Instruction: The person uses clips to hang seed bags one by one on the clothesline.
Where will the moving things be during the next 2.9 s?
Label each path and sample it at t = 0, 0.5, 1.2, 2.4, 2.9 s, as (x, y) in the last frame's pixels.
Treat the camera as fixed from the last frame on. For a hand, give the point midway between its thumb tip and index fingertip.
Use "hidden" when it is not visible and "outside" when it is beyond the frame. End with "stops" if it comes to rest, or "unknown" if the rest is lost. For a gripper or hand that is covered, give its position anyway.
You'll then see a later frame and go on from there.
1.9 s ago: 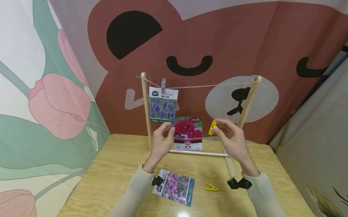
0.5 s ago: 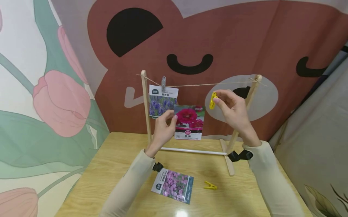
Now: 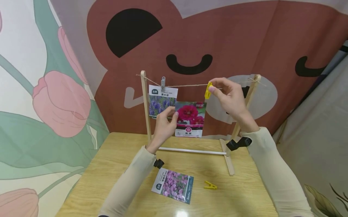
red flower seed packet: (190, 119) (192, 118) (193, 115) (194, 112) (193, 111)
yellow clothespin: (208, 90) (206, 83) (204, 80) (196, 86) (194, 88)
left hand: (180, 111) (182, 109) (184, 107) (185, 104) (184, 103)
right hand: (211, 85) (208, 77) (205, 74) (197, 80) (196, 83)

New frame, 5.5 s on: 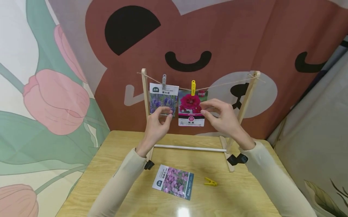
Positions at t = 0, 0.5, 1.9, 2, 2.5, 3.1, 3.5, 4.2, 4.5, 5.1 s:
left hand: (173, 112) (170, 127) (165, 147) (165, 150) (165, 157) (164, 168) (165, 175) (165, 175) (161, 173) (162, 172)
right hand: (203, 109) (204, 127) (209, 150) (210, 151) (210, 158) (207, 170) (207, 177) (207, 181) stops

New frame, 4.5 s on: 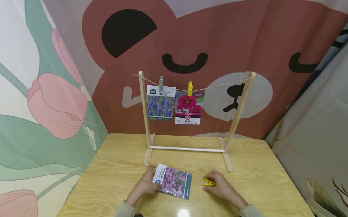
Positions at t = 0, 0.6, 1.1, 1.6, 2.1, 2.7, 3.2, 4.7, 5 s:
pink flower seed packet: (172, 181) (174, 179) (175, 177) (178, 179) (179, 176) (180, 171) (181, 166) (196, 158) (199, 156)
yellow clothespin: (209, 183) (209, 182) (208, 178) (210, 176) (213, 176) (215, 171) (219, 165) (231, 153) (234, 149)
left hand: (159, 177) (160, 176) (162, 173) (167, 172) (169, 167) (173, 161) (178, 156) (191, 147) (193, 144)
right hand: (204, 185) (204, 184) (207, 179) (210, 176) (212, 175) (214, 169) (218, 164) (230, 150) (233, 145)

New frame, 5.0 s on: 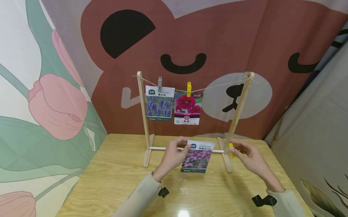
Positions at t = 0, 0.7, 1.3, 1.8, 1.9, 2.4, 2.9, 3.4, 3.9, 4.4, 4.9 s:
pink flower seed packet: (197, 157) (204, 148) (208, 141) (213, 138) (213, 138) (215, 130) (215, 126) (216, 122) (216, 117) (216, 114) (218, 111)
yellow clothespin: (232, 149) (236, 142) (238, 133) (238, 126) (238, 125) (237, 116) (234, 106) (232, 104) (232, 95) (230, 87) (228, 82)
left hand: (192, 145) (197, 137) (201, 129) (204, 125) (205, 123) (207, 117) (207, 112) (208, 108) (208, 103) (206, 98) (209, 97)
right hand: (232, 146) (236, 139) (239, 130) (238, 122) (239, 121) (238, 111) (237, 102) (234, 99) (234, 90) (233, 80) (233, 74)

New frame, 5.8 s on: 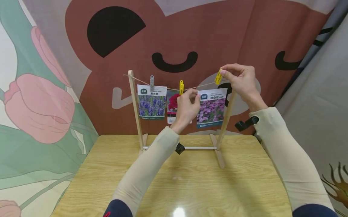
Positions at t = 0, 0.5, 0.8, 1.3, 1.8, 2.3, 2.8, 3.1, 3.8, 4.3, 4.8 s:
yellow clothespin: (219, 77) (218, 79) (218, 80) (218, 81) (216, 83) (216, 85) stops
left hand: (202, 93) (203, 93) (203, 93) (203, 93) (203, 93) (203, 94) (203, 93) (202, 93) (200, 96) (198, 99) (196, 111)
right hand: (222, 69) (221, 72) (221, 73) (220, 74) (219, 75) (218, 77) (217, 79) (217, 79) (218, 80) (221, 83) (221, 96)

